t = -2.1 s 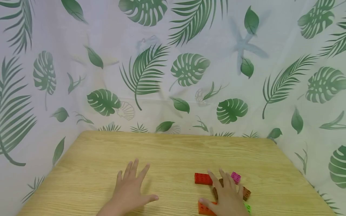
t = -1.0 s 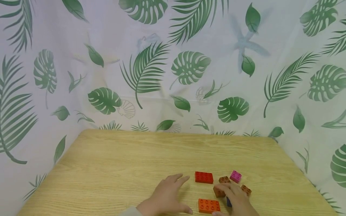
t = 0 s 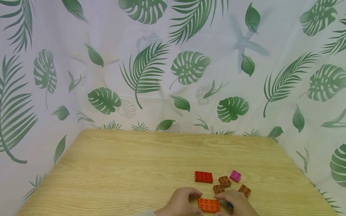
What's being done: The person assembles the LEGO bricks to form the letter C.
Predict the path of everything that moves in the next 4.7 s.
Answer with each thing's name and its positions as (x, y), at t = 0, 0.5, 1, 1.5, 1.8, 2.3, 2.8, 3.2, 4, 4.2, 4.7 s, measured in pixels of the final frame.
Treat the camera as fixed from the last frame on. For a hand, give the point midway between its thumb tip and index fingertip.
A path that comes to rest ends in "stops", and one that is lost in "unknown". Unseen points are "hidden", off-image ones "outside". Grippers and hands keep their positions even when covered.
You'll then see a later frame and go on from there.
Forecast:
orange long LEGO brick: (209, 206) (209, 206) (204, 202) (191, 199) (182, 197) (173, 198) stops
left hand: (206, 197) (206, 198) (202, 193) (190, 191) (182, 190) (174, 190) stops
right hand: (215, 196) (215, 197) (210, 193) (199, 190) (191, 189) (183, 190) (182, 191) (181, 192) (190, 188) (195, 188) (212, 189)

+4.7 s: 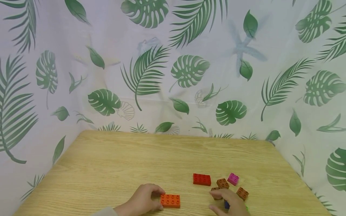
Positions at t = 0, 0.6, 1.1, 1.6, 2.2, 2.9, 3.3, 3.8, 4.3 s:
lime green square LEGO brick: (243, 210) (243, 210) (243, 210) (241, 206) (238, 203) (213, 199) (198, 198) (185, 196) (180, 198)
right hand: (211, 191) (230, 193) (242, 200) unknown

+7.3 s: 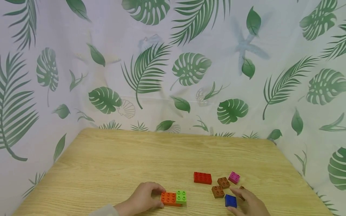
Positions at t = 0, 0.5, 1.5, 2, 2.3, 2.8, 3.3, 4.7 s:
blue square LEGO brick: (231, 202) (231, 202) (210, 193) (197, 188) (188, 186) (173, 187) (165, 192) (161, 196)
right hand: (227, 190) (229, 194) (210, 185) (198, 181) (191, 179) (178, 180) (170, 185) (167, 189)

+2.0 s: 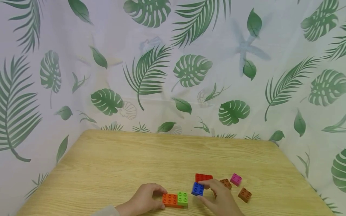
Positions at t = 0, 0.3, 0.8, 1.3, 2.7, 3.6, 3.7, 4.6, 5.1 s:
blue square LEGO brick: (198, 190) (189, 187) (174, 188) (166, 193) (163, 197) stops
right hand: (200, 183) (192, 181) (180, 182) (172, 186) (168, 190) stops

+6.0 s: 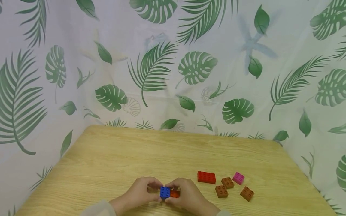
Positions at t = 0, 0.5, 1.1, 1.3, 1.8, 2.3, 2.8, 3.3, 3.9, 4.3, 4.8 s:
brown square LEGO brick: (222, 191) (222, 191) (222, 191) (222, 191) (222, 191) (222, 192) (219, 194) (216, 190) (200, 181) (185, 181) (171, 186)
right hand: (170, 187) (174, 183) (197, 182) (206, 182) (220, 183) (221, 184) (221, 188) (217, 183) (203, 176) (189, 176) (177, 179)

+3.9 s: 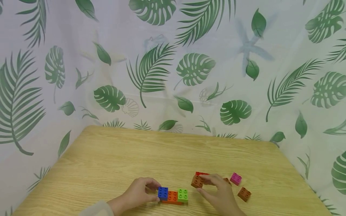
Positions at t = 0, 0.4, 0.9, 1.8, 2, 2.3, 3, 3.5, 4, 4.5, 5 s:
brown square LEGO brick: (197, 181) (183, 181) (169, 186) (163, 189) stops
right hand: (201, 176) (187, 176) (174, 179) (169, 183) (169, 183) (169, 184) (170, 185) (170, 185) (170, 182) (182, 178) (202, 178)

